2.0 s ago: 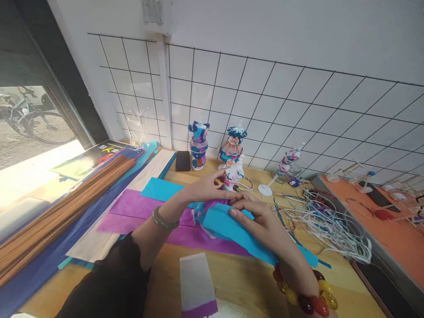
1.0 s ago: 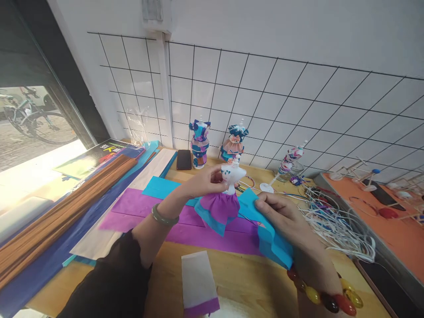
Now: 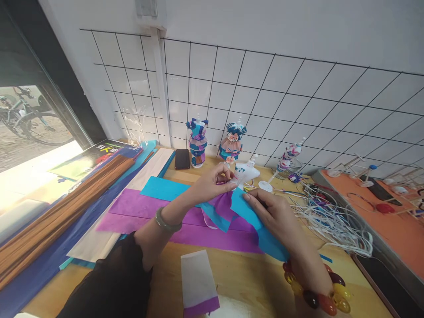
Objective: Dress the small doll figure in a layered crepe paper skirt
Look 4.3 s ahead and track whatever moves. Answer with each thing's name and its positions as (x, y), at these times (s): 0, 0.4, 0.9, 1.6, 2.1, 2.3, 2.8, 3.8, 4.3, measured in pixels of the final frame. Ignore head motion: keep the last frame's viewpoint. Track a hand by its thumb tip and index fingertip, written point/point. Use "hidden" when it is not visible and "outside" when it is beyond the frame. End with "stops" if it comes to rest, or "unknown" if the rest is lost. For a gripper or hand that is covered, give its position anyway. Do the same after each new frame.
left hand: (237, 186)/(227, 181) (238, 187)/(237, 185) (241, 185)/(239, 187) (242, 188)/(237, 187) (241, 188)/(235, 188) (240, 188)/(235, 187) (236, 183)/(232, 185) (239, 189)/(241, 190) (242, 190)/(236, 181)
right hand: (245, 197)/(244, 206) (246, 195)/(245, 200) (246, 194)/(245, 198) (245, 195)/(243, 197) (245, 196)/(243, 198) (246, 196)/(243, 198) (241, 200)/(244, 194) (245, 195)/(246, 193) (249, 192)/(248, 194)

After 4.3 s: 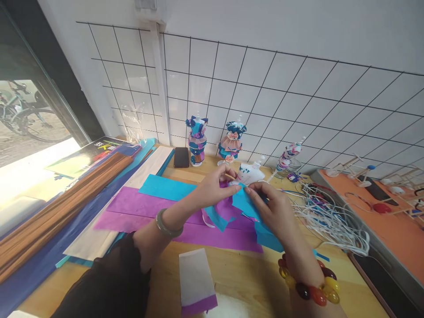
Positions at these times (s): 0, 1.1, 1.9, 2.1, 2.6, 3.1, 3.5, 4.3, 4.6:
turquoise crepe paper strip: (254, 217) (258, 221) (255, 221) (255, 221) (255, 217) (255, 217) (255, 217) (249, 209) (239, 194)
left hand: (242, 189)/(235, 180) (240, 197)/(240, 182) (240, 188)/(237, 182) (239, 190)/(237, 183) (240, 191)/(238, 184) (241, 190)/(240, 184) (242, 189)/(239, 185) (238, 182)/(228, 173) (236, 182)/(227, 168)
right hand: (248, 191)/(247, 193) (244, 207)/(247, 195) (246, 195)/(243, 196) (246, 195)/(243, 194) (245, 191)/(247, 194) (245, 191)/(248, 195) (246, 190)/(248, 194) (248, 194)/(251, 186) (237, 202)/(232, 194)

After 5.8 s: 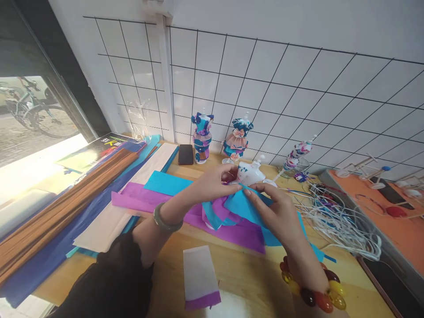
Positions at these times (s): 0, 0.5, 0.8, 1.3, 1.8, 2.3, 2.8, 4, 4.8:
turquoise crepe paper strip: (250, 210) (248, 210) (249, 212) (249, 212) (249, 212) (249, 211) (248, 204) (234, 192) (242, 210)
left hand: (243, 189)/(245, 181) (242, 189)/(244, 176) (242, 190)/(245, 175) (242, 192)/(248, 176) (242, 194)/(250, 177) (247, 193)/(249, 178) (247, 187)/(243, 175) (239, 177)/(235, 168) (245, 192)/(240, 188)
right hand: (247, 193)/(247, 191) (246, 193)/(248, 194) (249, 195)/(245, 195) (246, 195)/(245, 196) (247, 193)/(247, 196) (246, 194)/(247, 194) (249, 192)/(248, 188) (238, 208)/(230, 206) (242, 197)/(246, 203)

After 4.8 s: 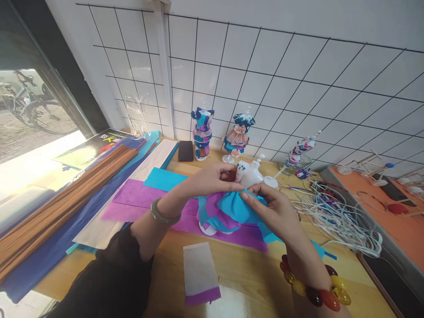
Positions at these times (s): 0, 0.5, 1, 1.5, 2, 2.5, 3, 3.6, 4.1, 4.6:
turquoise crepe paper strip: (242, 208) (245, 211) (247, 213) (248, 212) (250, 213) (249, 213) (248, 211) (246, 206) (240, 188) (238, 187)
left hand: (246, 189)/(240, 185) (248, 198)/(247, 188) (246, 194)/(248, 186) (246, 193)/(247, 185) (246, 195)/(248, 187) (246, 195)/(249, 188) (247, 195)/(246, 190) (252, 191)/(246, 184) (245, 172)/(242, 167) (243, 174)/(242, 167)
right hand: (243, 194)/(247, 200) (245, 194)/(247, 201) (248, 195)/(248, 198) (249, 195)/(249, 198) (250, 199)/(247, 198) (248, 196)/(250, 198) (249, 193)/(252, 196) (250, 191)/(249, 191) (249, 198)/(243, 190) (241, 205)/(235, 203)

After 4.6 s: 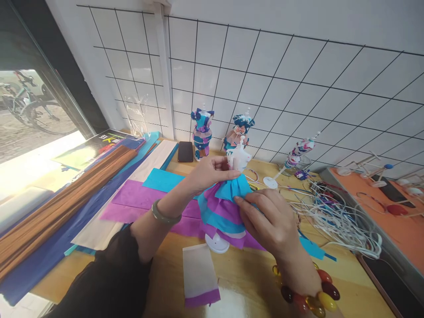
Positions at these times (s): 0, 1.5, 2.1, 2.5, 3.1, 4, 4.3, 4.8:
turquoise crepe paper strip: (238, 188) (248, 214) (251, 218) (251, 219) (250, 218) (245, 202) (237, 190) (236, 190)
left hand: (243, 175)/(242, 168) (249, 198)/(256, 188) (245, 197)/(253, 186) (248, 199)/(257, 188) (247, 201)/(253, 192) (245, 188)/(246, 179) (241, 178)/(242, 169) (240, 177)/(243, 167)
right hand: (241, 206)/(235, 204) (248, 196)/(250, 202) (252, 204)/(248, 205) (253, 205)/(245, 203) (254, 199)/(252, 203) (252, 199)/(253, 187) (246, 202)/(236, 193) (245, 206)/(234, 204)

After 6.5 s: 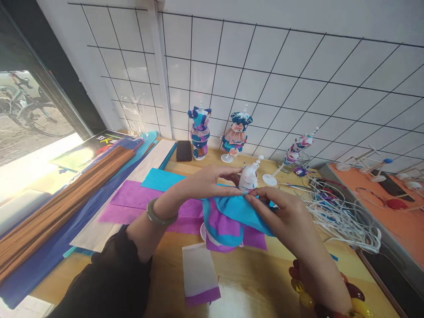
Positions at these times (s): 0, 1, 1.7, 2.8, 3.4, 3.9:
turquoise crepe paper strip: (244, 210) (246, 211) (250, 213) (245, 194) (235, 190) (230, 185)
left hand: (242, 195)/(254, 174) (242, 193)/(253, 170) (244, 196)/(258, 174) (241, 178)/(242, 170) (242, 177)/(242, 172) (236, 171)/(239, 161)
right hand: (250, 198)/(246, 200) (251, 201)/(247, 206) (251, 197)/(249, 199) (252, 192)/(253, 179) (245, 199)/(237, 196) (238, 207)/(228, 202)

